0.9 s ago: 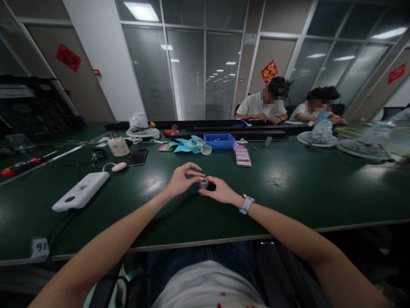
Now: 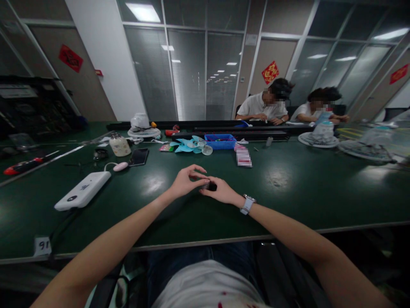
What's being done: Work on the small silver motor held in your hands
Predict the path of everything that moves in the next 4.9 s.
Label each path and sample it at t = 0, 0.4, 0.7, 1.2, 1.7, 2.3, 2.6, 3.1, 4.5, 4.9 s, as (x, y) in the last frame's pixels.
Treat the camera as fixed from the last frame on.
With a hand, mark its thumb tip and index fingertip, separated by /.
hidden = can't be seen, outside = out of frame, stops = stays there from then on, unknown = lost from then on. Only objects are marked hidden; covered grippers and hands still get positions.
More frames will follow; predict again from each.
left hand: (209, 182)/(205, 173) (208, 184)/(204, 173) (208, 183)/(205, 172) (208, 180)/(203, 172) (208, 181)/(205, 172) (207, 180)/(205, 174) (204, 173)/(199, 166) (187, 176)/(185, 167) (207, 180)/(205, 176) (211, 181)/(203, 174)

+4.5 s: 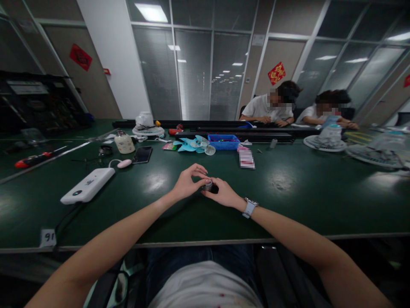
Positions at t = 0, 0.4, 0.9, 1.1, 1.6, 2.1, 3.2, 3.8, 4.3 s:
left hand: (209, 181)/(207, 176) (213, 181)/(205, 174) (210, 183)/(207, 169) (211, 184)/(208, 169) (190, 174)/(188, 163) (190, 176)/(189, 164) (209, 180)/(203, 169) stops

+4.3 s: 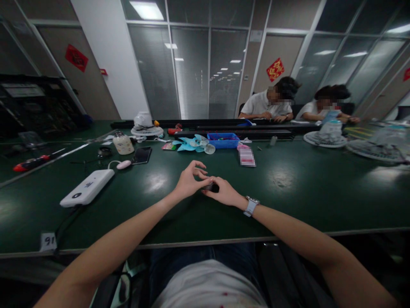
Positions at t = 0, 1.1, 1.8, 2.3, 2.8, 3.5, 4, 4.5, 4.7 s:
left hand: (212, 180)/(205, 168) (211, 180)/(204, 172) (211, 181)/(205, 170) (211, 179)/(204, 170) (197, 167)/(188, 160) (188, 175)/(184, 166) (207, 176)/(204, 168) (209, 179)/(204, 173) (210, 179)/(204, 172)

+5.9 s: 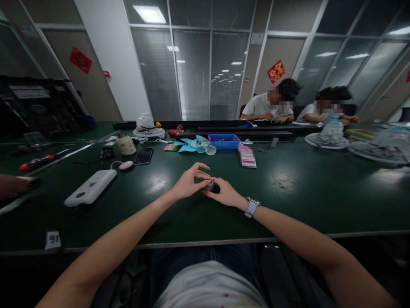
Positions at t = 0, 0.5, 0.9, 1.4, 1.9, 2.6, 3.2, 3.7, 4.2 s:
left hand: (211, 183)/(209, 171) (213, 181)/(205, 172) (211, 183)/(209, 169) (214, 181)/(204, 172) (213, 182)/(204, 171) (213, 183)/(207, 169) (182, 175)/(179, 165) (183, 176)/(181, 166) (212, 179)/(205, 169)

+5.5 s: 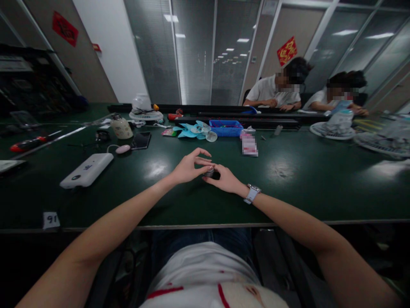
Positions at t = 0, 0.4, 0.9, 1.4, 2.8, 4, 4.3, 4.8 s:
left hand: (212, 169)/(210, 157) (214, 168)/(204, 159) (212, 170)/(208, 154) (191, 155)/(185, 146) (212, 167)/(207, 157) (211, 170)/(210, 155) (213, 168)/(204, 158) (211, 169)/(208, 155)

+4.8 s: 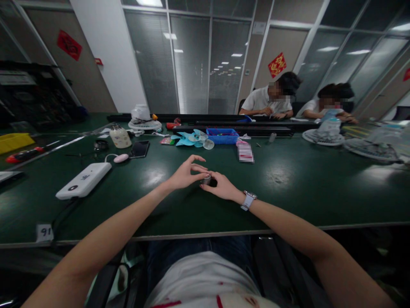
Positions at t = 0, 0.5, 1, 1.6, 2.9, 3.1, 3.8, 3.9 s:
left hand: (208, 177)/(205, 163) (187, 168)/(185, 156) (178, 176)/(181, 163) (201, 172)/(195, 163) (208, 178)/(204, 164) (209, 179)/(205, 163) (208, 175)/(204, 164) (208, 175)/(205, 163)

